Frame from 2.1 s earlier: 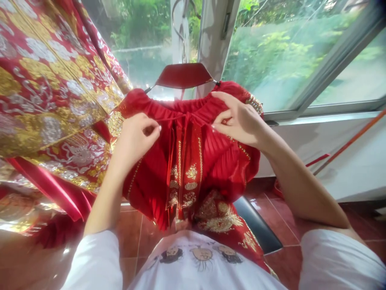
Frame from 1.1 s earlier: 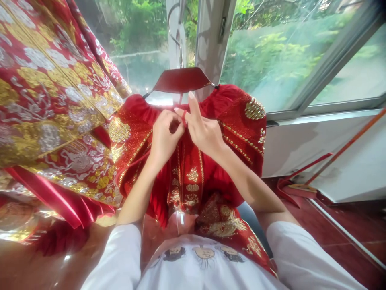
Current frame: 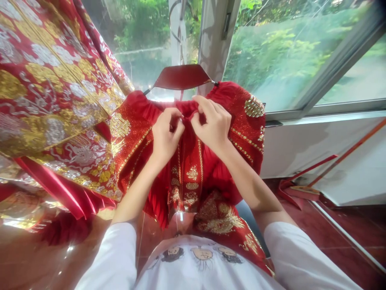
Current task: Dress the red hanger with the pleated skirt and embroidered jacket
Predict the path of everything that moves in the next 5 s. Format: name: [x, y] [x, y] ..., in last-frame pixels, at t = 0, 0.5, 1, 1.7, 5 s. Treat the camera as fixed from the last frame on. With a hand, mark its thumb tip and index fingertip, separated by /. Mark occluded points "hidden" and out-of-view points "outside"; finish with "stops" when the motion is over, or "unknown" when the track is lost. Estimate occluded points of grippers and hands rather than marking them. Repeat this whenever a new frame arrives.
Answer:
red pleated skirt: [188, 161] [188, 159] [187, 157] [186, 154] [191, 144]
red jacket with gold embroidery: [224, 224] [224, 224] [224, 224] [224, 224] [224, 212]
left hand: [177, 121]/[180, 117] [174, 125]/[174, 121] [173, 119]/[168, 120] [175, 121]/[172, 120] unknown
right hand: [199, 114]/[189, 98] [198, 112]/[191, 113] [205, 116]/[204, 117] [218, 105]/[215, 103] [246, 180]/[239, 181]

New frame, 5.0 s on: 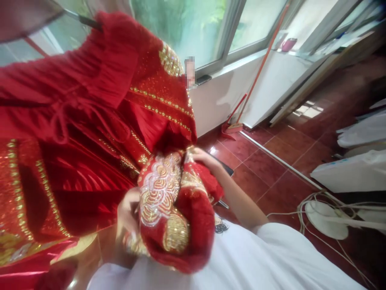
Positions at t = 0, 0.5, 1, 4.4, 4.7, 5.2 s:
red jacket with gold embroidery: [175, 205] [78, 266] [80, 271] hidden hidden hidden
right hand: [191, 153]/[187, 154] [137, 194]/[134, 184] outside/[43, 226] unknown

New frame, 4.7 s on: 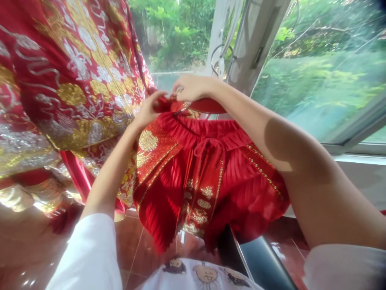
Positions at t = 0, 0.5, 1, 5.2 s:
red jacket with gold embroidery: [166, 103] [147, 107] [148, 128] [174, 158]
left hand: [168, 112]/[167, 96] [142, 87]/[142, 82] [126, 127]/[116, 109] [270, 81]/[277, 82]
right hand: [180, 101]/[174, 99] [198, 82]/[188, 79] [195, 86]/[188, 83] [275, 115]/[276, 104]

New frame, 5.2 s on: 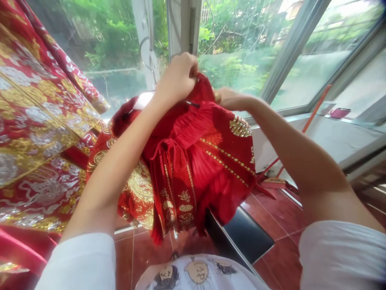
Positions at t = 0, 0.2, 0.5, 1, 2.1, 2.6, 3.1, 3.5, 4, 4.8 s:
red jacket with gold embroidery: [136, 169] [133, 157] [159, 135] [154, 158] [177, 162] [174, 159] [175, 159] [175, 154] [170, 161] [173, 158]
left hand: [197, 78]/[203, 79] [229, 101]/[232, 92] [223, 111]/[219, 113] [201, 154]/[207, 154] [125, 128]/[123, 127] [141, 124]/[137, 120] [133, 109]/[125, 115] [152, 188]/[146, 180] [177, 196]/[179, 199] [156, 206]/[153, 204]

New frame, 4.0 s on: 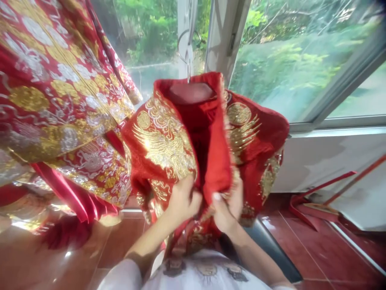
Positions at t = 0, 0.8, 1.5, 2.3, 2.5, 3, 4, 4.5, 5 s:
red jacket with gold embroidery: [190, 153] [194, 152] [197, 148] [193, 146] [194, 146] [195, 147] stops
left hand: [192, 187]/[194, 190] [170, 193]/[168, 190] [197, 190]/[196, 188] [171, 207]/[171, 210] [182, 214]/[183, 217] [191, 212]/[194, 217] [191, 211]/[194, 219] [193, 213]/[191, 214] [193, 212]/[192, 214]
right hand: [209, 189]/[218, 169] [210, 191]/[212, 177] [193, 191]/[191, 186] unknown

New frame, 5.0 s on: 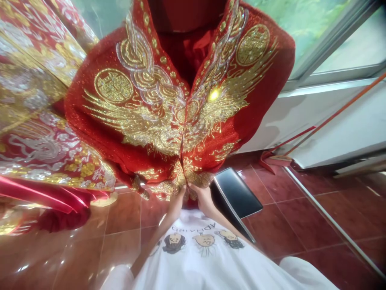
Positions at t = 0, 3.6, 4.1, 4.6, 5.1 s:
red jacket with gold embroidery: [183, 121] [177, 121] [172, 119] [184, 124] [177, 125]
right hand: [188, 183]/[191, 181] [176, 166]/[177, 167] [179, 101]/[182, 102] [231, 55]/outside [240, 9]/[246, 45]

